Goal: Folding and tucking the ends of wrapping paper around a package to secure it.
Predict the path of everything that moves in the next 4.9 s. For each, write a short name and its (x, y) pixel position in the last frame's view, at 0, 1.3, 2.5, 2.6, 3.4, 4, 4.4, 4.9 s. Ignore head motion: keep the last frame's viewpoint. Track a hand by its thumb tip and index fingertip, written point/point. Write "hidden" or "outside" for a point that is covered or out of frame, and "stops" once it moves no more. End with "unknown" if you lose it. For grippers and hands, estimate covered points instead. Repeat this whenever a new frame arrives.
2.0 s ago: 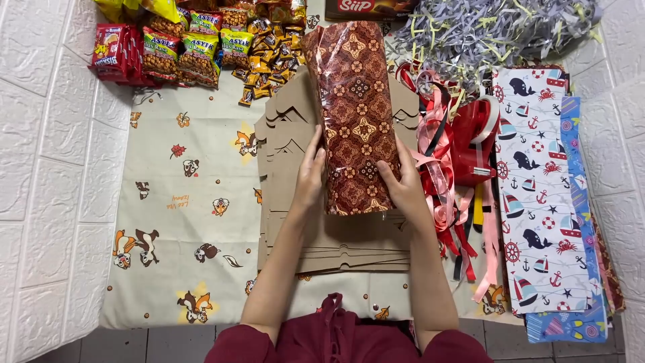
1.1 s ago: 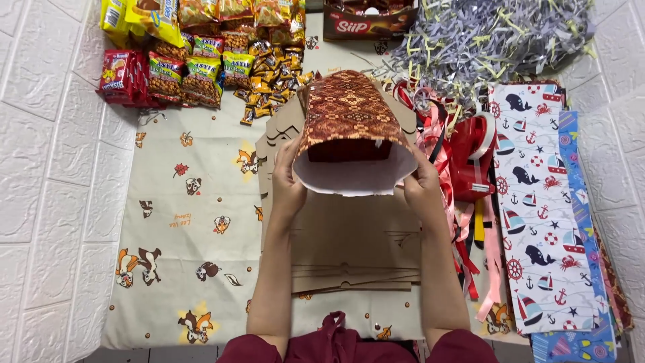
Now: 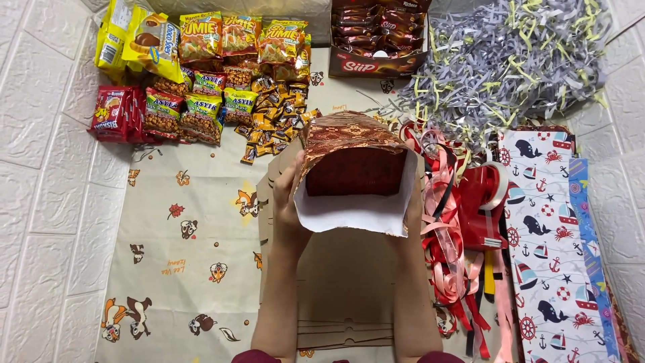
left hand: (325, 183)/(304, 160) (328, 194)/(345, 184) (329, 199)/(328, 195) (329, 197)/(328, 197) (347, 213)/(350, 199) (343, 214)/(352, 205) (348, 216)/(351, 207) (351, 215)/(361, 203)
right hand: (370, 189)/(393, 154) (355, 193)/(373, 170) (359, 194)/(367, 183) (359, 195)/(368, 184) (360, 192)/(368, 181) (379, 196)/(384, 189) (375, 197)/(365, 193) (369, 203)/(370, 199)

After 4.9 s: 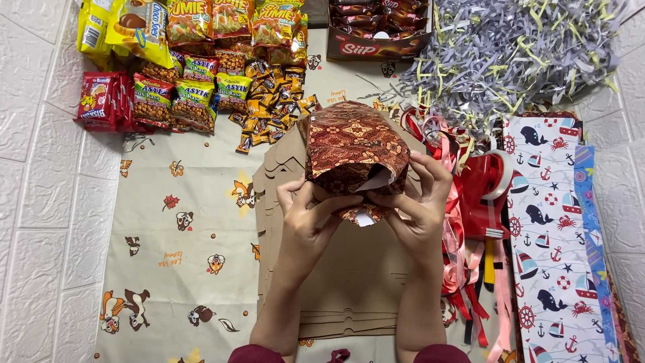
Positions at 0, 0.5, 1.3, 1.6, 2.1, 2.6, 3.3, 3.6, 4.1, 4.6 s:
package in brown batik wrapping paper: (357, 153) (358, 174) (353, 176) (351, 174) (348, 172) (350, 171) (351, 167) (351, 167) (349, 167) (345, 166)
left hand: (351, 210)/(362, 198) (353, 233)/(346, 236) (319, 234)/(326, 233) (344, 241)/(344, 229) (344, 241)/(336, 224) (355, 245)/(341, 230) (349, 243)/(342, 232) (344, 242)/(340, 230) (338, 241)/(330, 223) (341, 242)/(337, 232)
right hand: (370, 198)/(371, 194) (399, 216)/(388, 205) (400, 235)/(407, 227) (378, 243)/(380, 238) (369, 240)/(370, 239) (365, 242)/(366, 242) (369, 238)/(377, 239) (364, 241)/(385, 235) (358, 249)/(382, 222) (349, 259)/(352, 240)

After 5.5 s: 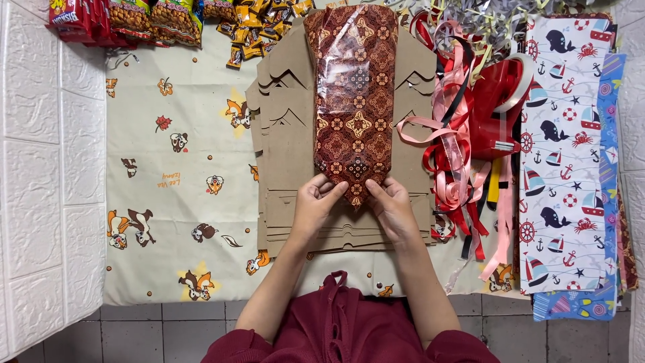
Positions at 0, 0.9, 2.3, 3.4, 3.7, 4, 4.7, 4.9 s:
left hand: (344, 186)/(339, 174) (354, 185)/(351, 179) (328, 177)/(331, 188) (358, 197)/(366, 199) (358, 197)/(357, 201) (355, 196)/(351, 200) (344, 182)/(356, 176) (345, 186)/(352, 178)
right hand: (367, 181)/(367, 171) (368, 179)/(374, 178) (402, 174)/(404, 171) (378, 197)/(370, 201) (379, 193)/(370, 194) (357, 201)/(364, 179) (355, 189)/(357, 172) (355, 180)/(365, 155)

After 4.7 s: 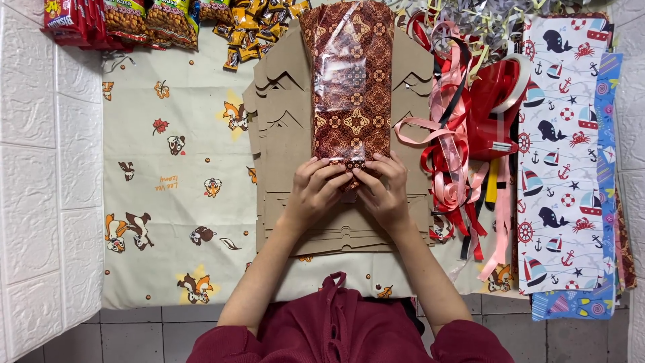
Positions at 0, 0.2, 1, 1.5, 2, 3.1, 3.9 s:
left hand: (341, 180)/(353, 173) (342, 184)/(349, 176) (343, 181)/(346, 180) (335, 191)/(316, 178) (339, 185)/(319, 169) (336, 175)/(312, 166) (350, 176)/(348, 143)
right hand: (352, 186)/(354, 170) (352, 178)/(361, 153) (370, 180)/(374, 156) (368, 186)/(381, 165) (365, 186)/(386, 165) (364, 177)/(387, 166) (347, 193)/(348, 184)

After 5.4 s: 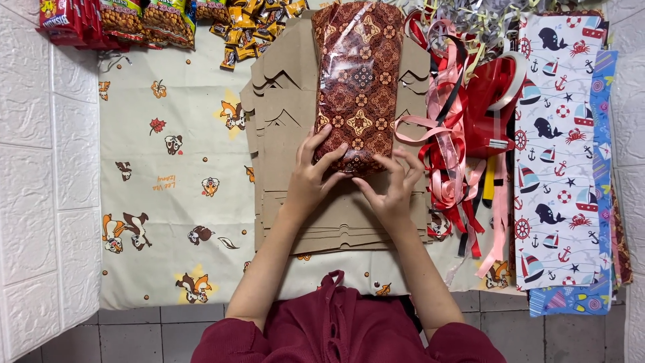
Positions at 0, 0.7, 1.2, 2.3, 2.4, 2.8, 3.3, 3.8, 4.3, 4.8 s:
package in brown batik wrapping paper: (357, 91) (355, 94) (384, 110) (357, 173) (353, 165) (348, 157) (348, 166) (344, 168) (355, 151) (358, 150)
left hand: (350, 173)/(348, 145) (322, 132)/(305, 112) (347, 176)/(322, 111) (341, 206)/(336, 133) (349, 202)/(329, 133) (338, 189)/(314, 120) (332, 198)/(316, 131) (334, 195)/(316, 120) (327, 179)/(303, 108) (329, 173)/(294, 138)
right hand: (354, 179)/(375, 156) (358, 185)/(378, 145) (359, 176)/(419, 152) (389, 217)/(359, 191) (395, 182)/(364, 190) (374, 167)/(356, 182) (362, 136)/(348, 101) (349, 119)/(357, 117) (369, 198)/(365, 180) (389, 200)/(414, 147)

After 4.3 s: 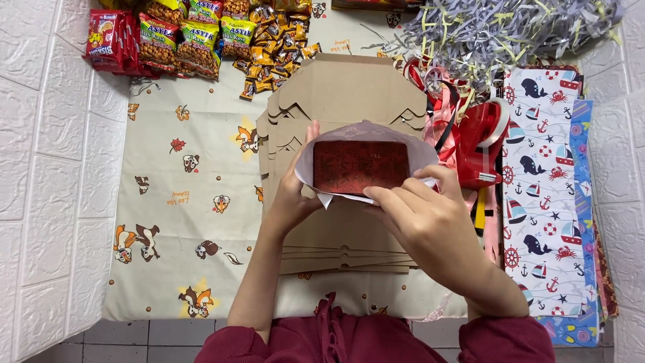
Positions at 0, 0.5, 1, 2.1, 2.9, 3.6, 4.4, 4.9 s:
package in brown batik wrapping paper: (361, 168) (361, 170) (366, 173) (368, 171) (368, 173) (369, 178) stops
left hand: (334, 195)/(318, 133) (336, 190)/(308, 157) (313, 194)/(323, 156) (309, 192)/(330, 153) (313, 178)/(336, 151) (333, 191)/(336, 164) stops
right hand: (373, 204)/(370, 188) (387, 216)/(409, 170) (371, 199)/(389, 167) (381, 185)/(408, 144) (382, 184)/(406, 145) (381, 147)/(360, 98) (357, 127)/(348, 120) (351, 125)/(356, 125)

